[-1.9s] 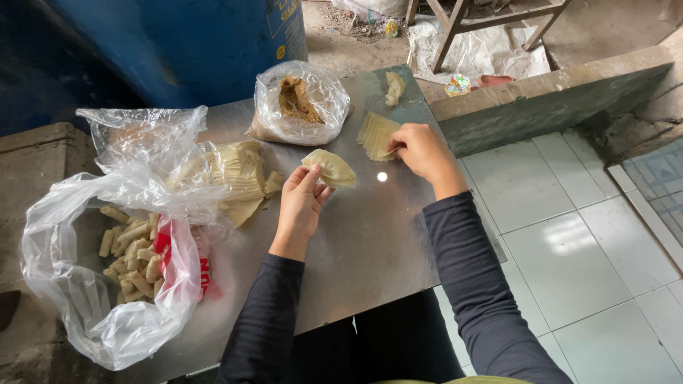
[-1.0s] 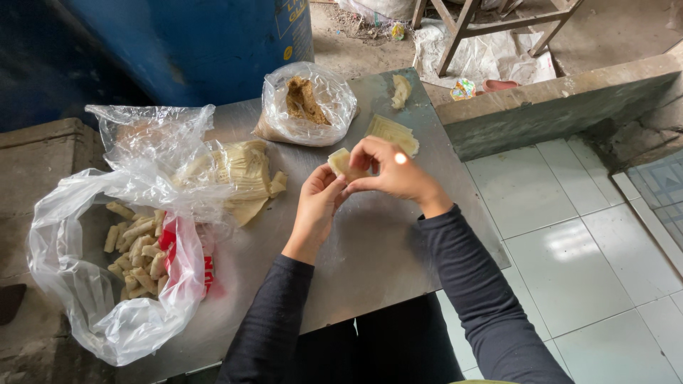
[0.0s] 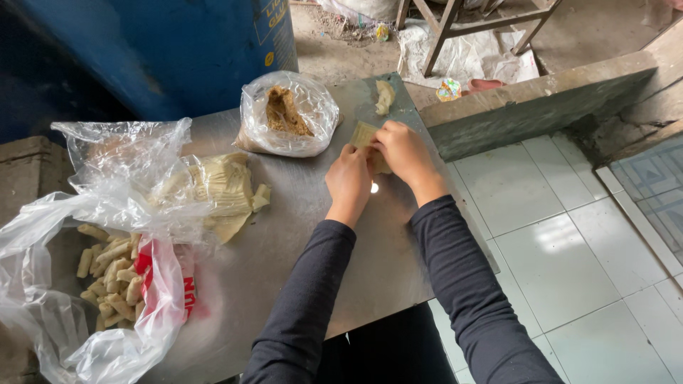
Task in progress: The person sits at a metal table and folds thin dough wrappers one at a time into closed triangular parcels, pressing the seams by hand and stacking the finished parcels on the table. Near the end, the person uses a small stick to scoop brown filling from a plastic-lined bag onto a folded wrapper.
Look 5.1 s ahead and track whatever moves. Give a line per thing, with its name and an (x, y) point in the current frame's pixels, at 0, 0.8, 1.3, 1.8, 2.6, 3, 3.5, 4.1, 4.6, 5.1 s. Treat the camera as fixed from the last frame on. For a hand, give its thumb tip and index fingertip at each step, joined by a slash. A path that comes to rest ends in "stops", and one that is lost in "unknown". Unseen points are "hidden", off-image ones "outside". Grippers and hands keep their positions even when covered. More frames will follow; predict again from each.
small bunch of dough wrappers: hidden hidden hidden hidden hidden (343, 175) (341, 164) (329, 163) stops
thin dough wrapper: hidden hidden hidden hidden hidden hidden hidden hidden (387, 125) (371, 146)
left hand: (367, 161)/(367, 156) (372, 162)/(372, 155) (367, 163)/(371, 157) (371, 161)/(369, 161) (355, 137)/(352, 126) (346, 177)/(331, 155) (329, 166)/(336, 160) (329, 167)/(331, 157) (320, 167)/(322, 161) (324, 168)/(325, 162)
right hand: (376, 144)/(376, 141) (408, 126)/(407, 120) (376, 140)/(378, 140) (409, 117)/(411, 121) (374, 132)/(371, 126) (351, 165)/(339, 146) (348, 151)/(345, 134) (339, 166)/(339, 160) (385, 123)/(386, 117) (387, 163)/(382, 156)

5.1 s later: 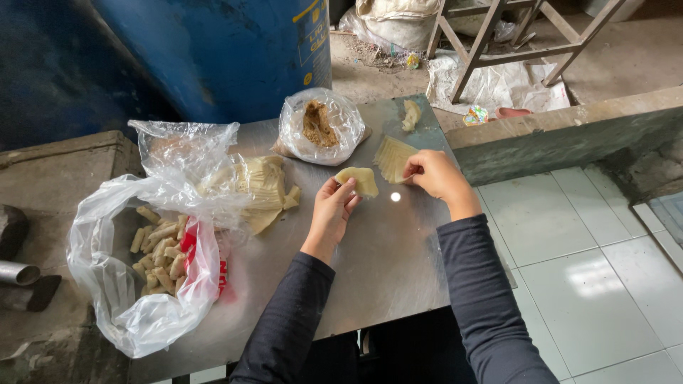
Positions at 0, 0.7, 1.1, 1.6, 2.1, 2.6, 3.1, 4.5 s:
small bunch of dough wrappers: (357, 180) (365, 179) (364, 182) (359, 183) (361, 185) (379, 187) stops
thin dough wrapper: hidden hidden hidden (426, 144) (405, 174) hidden hidden hidden
left hand: (351, 179)/(352, 174) (356, 184)/(361, 177) (364, 183)/(360, 175) (354, 178)/(351, 177) (356, 180)/(353, 178) (358, 178)/(375, 180) (382, 192)/(379, 182) (368, 188)/(372, 185)
right hand: (411, 179)/(407, 172) (380, 192)/(386, 179) (375, 177)/(371, 176) (423, 152)/(422, 148) (412, 186)/(406, 183) (385, 198)/(393, 182) (391, 193)/(388, 192) (402, 182)/(398, 179)

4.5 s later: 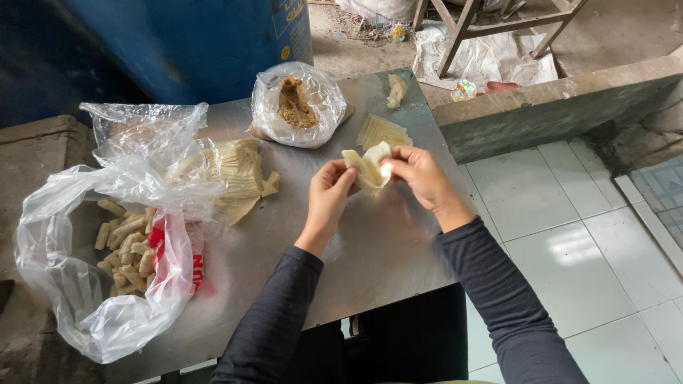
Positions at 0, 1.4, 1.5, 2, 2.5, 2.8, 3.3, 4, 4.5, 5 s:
small bunch of dough wrappers: (361, 172) (352, 165) (361, 169) (367, 176) (360, 170) (351, 164) (346, 163) (351, 165) (350, 165) (363, 167)
thin dough wrapper: hidden hidden hidden hidden (378, 166) (402, 147) (394, 161) (402, 165) (405, 167) hidden
left hand: (352, 169)/(356, 166) (345, 167)/(348, 165) (355, 170)/(356, 169) (364, 174)/(363, 167) (351, 166)/(356, 169) (338, 161)/(346, 163) (333, 159)/(340, 161) (336, 161)/(345, 163) (337, 162)/(345, 163) (360, 170)/(361, 173)
right hand: (387, 162)/(383, 159) (389, 174)/(391, 161) (377, 181)/(382, 162) (374, 179)/(374, 174) (387, 162)/(378, 158) (409, 140)/(404, 141) (405, 171)/(396, 167) (417, 161)/(422, 158) (430, 161)/(430, 156) (373, 181)/(375, 172)

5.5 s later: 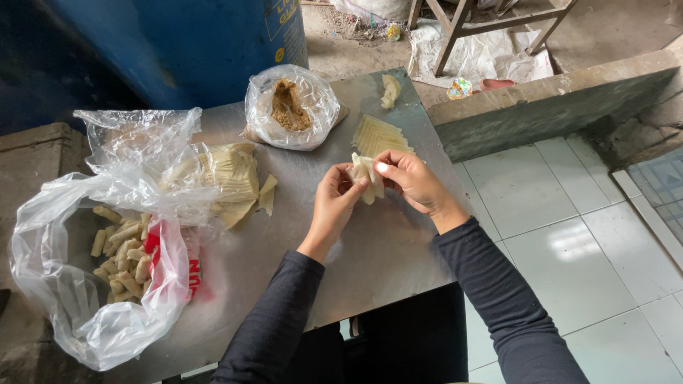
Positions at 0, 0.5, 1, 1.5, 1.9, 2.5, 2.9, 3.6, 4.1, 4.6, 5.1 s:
small bunch of dough wrappers: (362, 177) (335, 166) (340, 164) (364, 167) (351, 175) hidden hidden hidden hidden hidden hidden
thin dough wrapper: (375, 177) (409, 135) (398, 173) hidden hidden hidden hidden hidden hidden hidden hidden
thin dough wrapper: hidden hidden hidden hidden (385, 165) (375, 175) (380, 173) (383, 176) (402, 173) (405, 176) (411, 176)
torn dough wrapper scrap: hidden hidden hidden hidden hidden (367, 197) (341, 192) (293, 183) stops
left hand: (365, 180)/(360, 169) (330, 166)/(331, 162) (337, 166)/(339, 159) (356, 173)/(364, 174) (354, 171)/(353, 167) (372, 185)/(374, 176) (372, 179)/(374, 177) (373, 174)/(378, 166) (399, 176)/(383, 164) (404, 184)/(382, 165) (398, 178)/(370, 153)
right hand: (379, 168)/(374, 169) (408, 146)/(406, 141) (410, 176)/(403, 171) (372, 181)/(375, 167) (394, 156)/(386, 155) (396, 150)/(393, 152) (386, 158)/(386, 152) (392, 163)/(388, 155) (407, 158)/(408, 152) (409, 163)/(408, 155) (425, 128)/(403, 110)

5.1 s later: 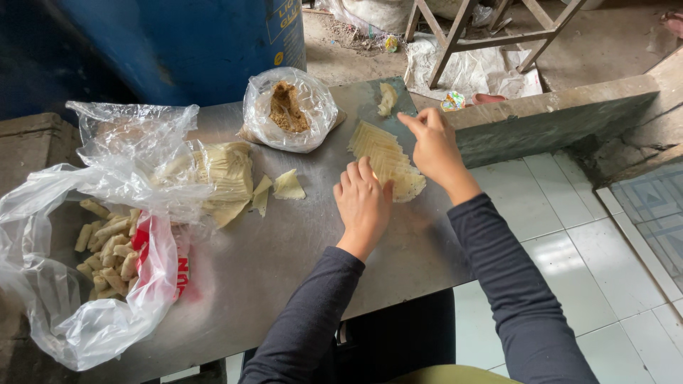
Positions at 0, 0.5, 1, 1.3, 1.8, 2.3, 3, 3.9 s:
left hand: (392, 186)/(366, 159) (388, 186)/(362, 159) (384, 183)/(378, 167) (397, 185)/(394, 179) (395, 175)/(390, 173) (394, 187)/(384, 176) (393, 195)/(379, 185) (397, 182)/(360, 154)
right hand: (419, 138)/(399, 119) (397, 160)/(393, 153) (394, 176)/(393, 170) (404, 174)/(402, 174) (405, 164)/(396, 150) (405, 167)/(404, 165) (401, 175)/(393, 167) (403, 125)/(383, 115)

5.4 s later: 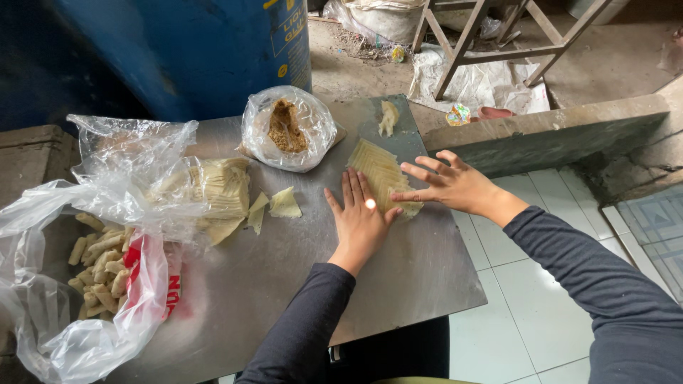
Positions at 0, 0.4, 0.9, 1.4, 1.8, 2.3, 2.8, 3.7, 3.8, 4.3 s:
right hand: (430, 181)/(391, 197) (417, 172)/(383, 194) (403, 153)/(367, 165) (401, 129)/(375, 125) (408, 149)/(381, 149) (400, 158)/(378, 155) (392, 142)/(362, 144) (394, 151)/(371, 144) (389, 151)/(365, 143) (402, 162)/(377, 151)

